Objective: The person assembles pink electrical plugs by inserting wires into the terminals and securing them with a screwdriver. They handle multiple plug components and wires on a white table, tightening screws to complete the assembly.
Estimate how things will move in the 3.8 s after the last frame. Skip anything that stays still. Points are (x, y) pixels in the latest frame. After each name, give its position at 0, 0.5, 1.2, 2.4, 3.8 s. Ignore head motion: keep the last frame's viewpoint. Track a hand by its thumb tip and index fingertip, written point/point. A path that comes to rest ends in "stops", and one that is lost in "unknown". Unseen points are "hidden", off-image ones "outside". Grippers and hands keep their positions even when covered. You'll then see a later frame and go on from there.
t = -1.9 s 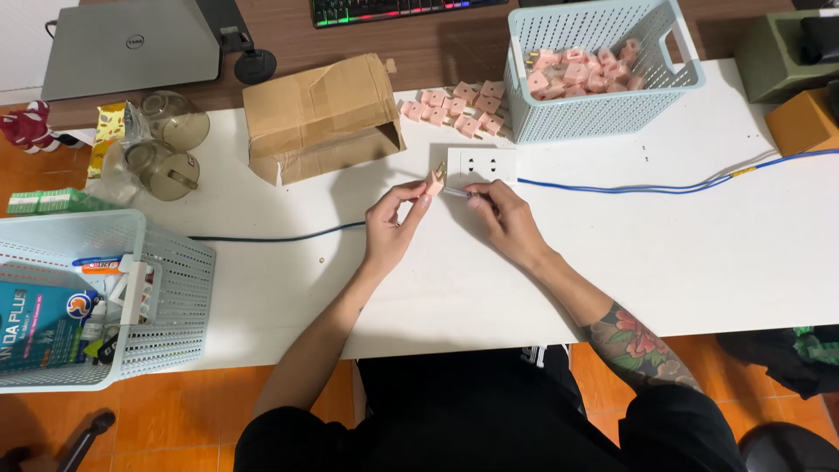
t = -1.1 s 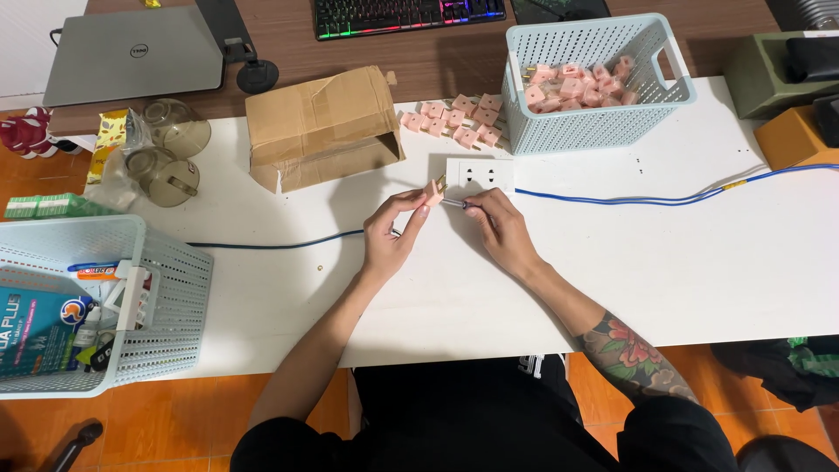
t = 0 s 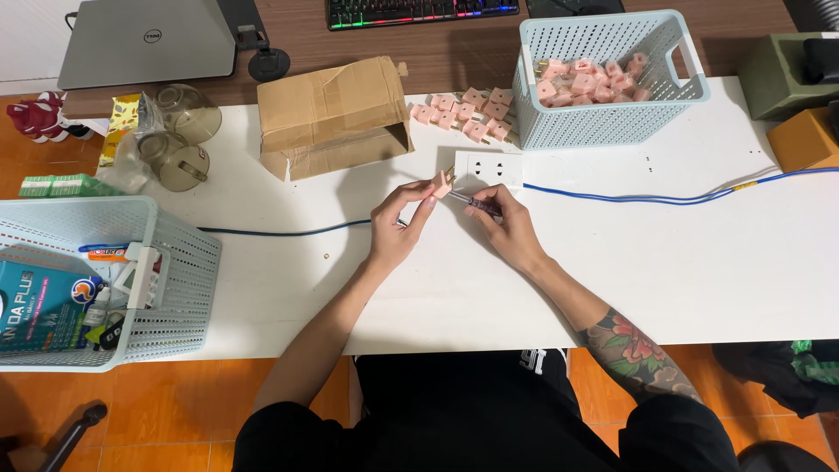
pink electrical plug: (442, 185) (442, 186) (441, 184) (429, 179) (346, 168)
clear-handled screwdriver: (475, 202) (475, 201) (474, 199) (456, 213) (446, 235)
left hand: (433, 200)/(434, 188) (433, 202)/(433, 189) (431, 202)/(431, 189) (422, 193)/(412, 176) (341, 184)/(330, 171)
right hand: (469, 210)/(475, 199) (472, 208)/(475, 198) (476, 203)/(472, 199) (463, 220)/(467, 213) (349, 171)/(349, 157)

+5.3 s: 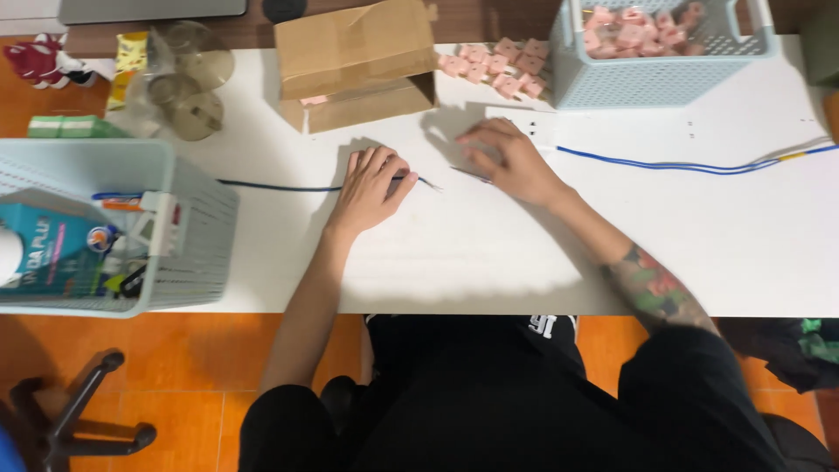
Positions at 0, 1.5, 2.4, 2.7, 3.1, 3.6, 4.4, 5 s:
dark blue cable: (325, 189) (344, 179) stops
left hand: (412, 180)/(404, 176) (473, 186)/(469, 183) (473, 184)/(467, 185) (471, 182)/(467, 183) (471, 175)/(466, 174) (470, 172)/(467, 172) (467, 169)/(463, 173) (470, 176)/(465, 179)
right hand: (466, 151)/(460, 141) (489, 183)/(489, 176) (489, 183)/(491, 177) (490, 179)/(493, 172) (486, 182)/(487, 172) (487, 176)/(485, 172) (484, 178)/(485, 171) (490, 171)/(487, 172)

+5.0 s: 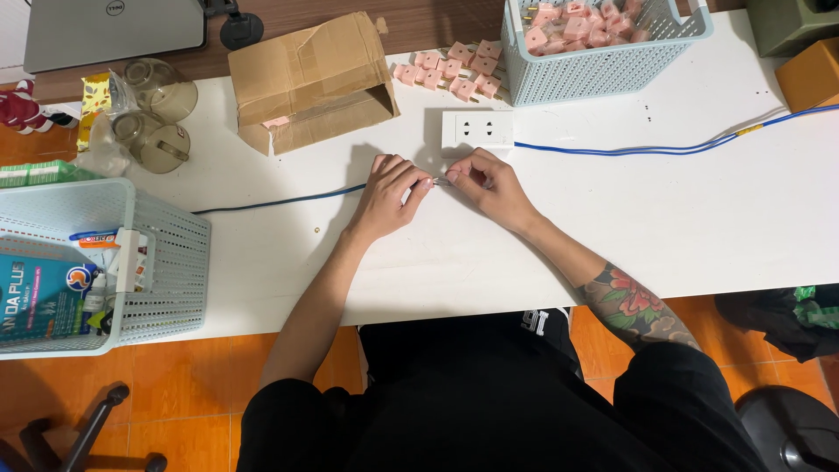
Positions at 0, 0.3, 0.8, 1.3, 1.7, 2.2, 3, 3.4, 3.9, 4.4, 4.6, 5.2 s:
pink electrical plug: (463, 88) (463, 88) (463, 88) (463, 88) (463, 88) (463, 88) (463, 88) (463, 88) (456, 94) (451, 155) (450, 166) (457, 180)
clear-handled screwdriver: hidden hidden hidden hidden hidden hidden (478, 164) (531, 109) (533, 103) (547, 115) (512, 136) (498, 143)
left hand: (431, 182)/(428, 185) (430, 180)/(428, 185) (428, 181)/(426, 187) (431, 182)/(425, 189) (430, 184)/(424, 192) (429, 184)/(422, 191) (419, 161)/(423, 154) (457, 95)/(475, 83) (452, 98)/(460, 90) (456, 170)/(454, 146) (457, 179)/(454, 156) (460, 186)/(465, 171)
right hand: (451, 175)/(449, 176) (451, 173)/(448, 177) (445, 179)/(447, 168) (447, 182)/(448, 178) (447, 182)/(450, 179) (448, 183)/(448, 177) (482, 170)/(485, 161) (531, 116)/(536, 111) (536, 113)/(541, 106) (531, 115)/(537, 114) (511, 134)/(520, 106) (496, 146)/(504, 118)

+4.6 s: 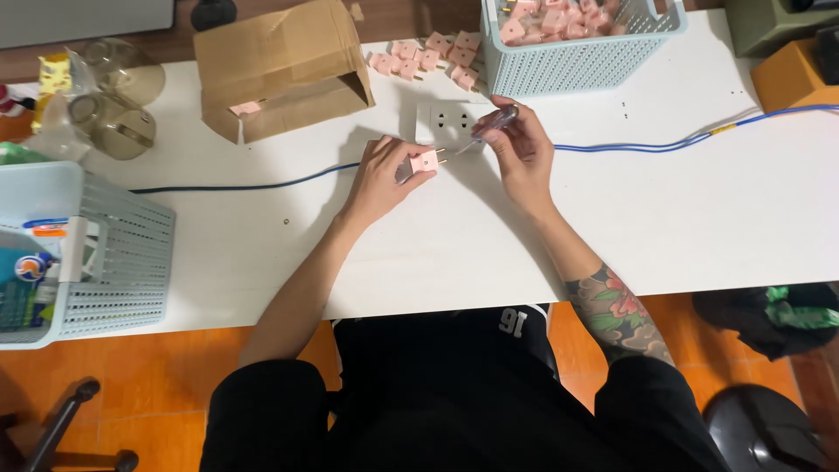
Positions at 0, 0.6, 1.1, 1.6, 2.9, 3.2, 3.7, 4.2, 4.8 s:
pink electrical plug: (425, 161) (432, 176) (434, 189) stops
clear-handled screwdriver: (485, 131) (471, 138) (451, 157) (445, 162) (433, 177) stops
left hand: (432, 175)/(429, 152) (435, 183)/(440, 167) (442, 200)/(432, 182) (440, 203)/(430, 183) stops
right hand: (483, 130)/(493, 101) (469, 141)/(477, 113) (446, 164)/(452, 135) (444, 165)/(440, 134) (430, 177)/(424, 165) (433, 173)/(419, 158) (427, 182)/(419, 163) (435, 174)/(425, 158) (432, 177)/(423, 160)

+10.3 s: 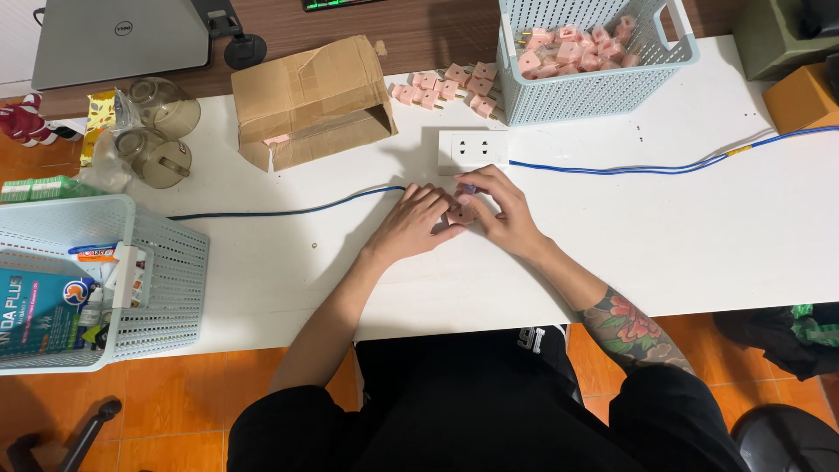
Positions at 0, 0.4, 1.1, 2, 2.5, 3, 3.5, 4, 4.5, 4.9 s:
pink electrical plug: (459, 215) (457, 210) (419, 174) (420, 174) (436, 185) (459, 211) (463, 223) stops
clear-handled screwdriver: (465, 193) (499, 172) (506, 213) (527, 174) (529, 166) (504, 210) (502, 216) (500, 215) (527, 185) (526, 190)
left hand: (462, 230)/(450, 214) (456, 209)/(459, 198) (402, 165)/(413, 160) (407, 164)/(416, 160) (419, 174)/(432, 174) (447, 196)/(447, 181) (443, 217)/(438, 216) (440, 208)/(445, 202) (448, 212)/(449, 201) (466, 236)/(465, 215)
right hand: (463, 198)/(457, 175) (508, 167)/(505, 142) (470, 219)/(464, 219) (492, 171)/(487, 151) (493, 158)/(498, 126) (464, 225)/(463, 204) (467, 237)/(467, 215) (465, 236)/(464, 213) (480, 191)/(488, 171) (489, 193)/(493, 171)

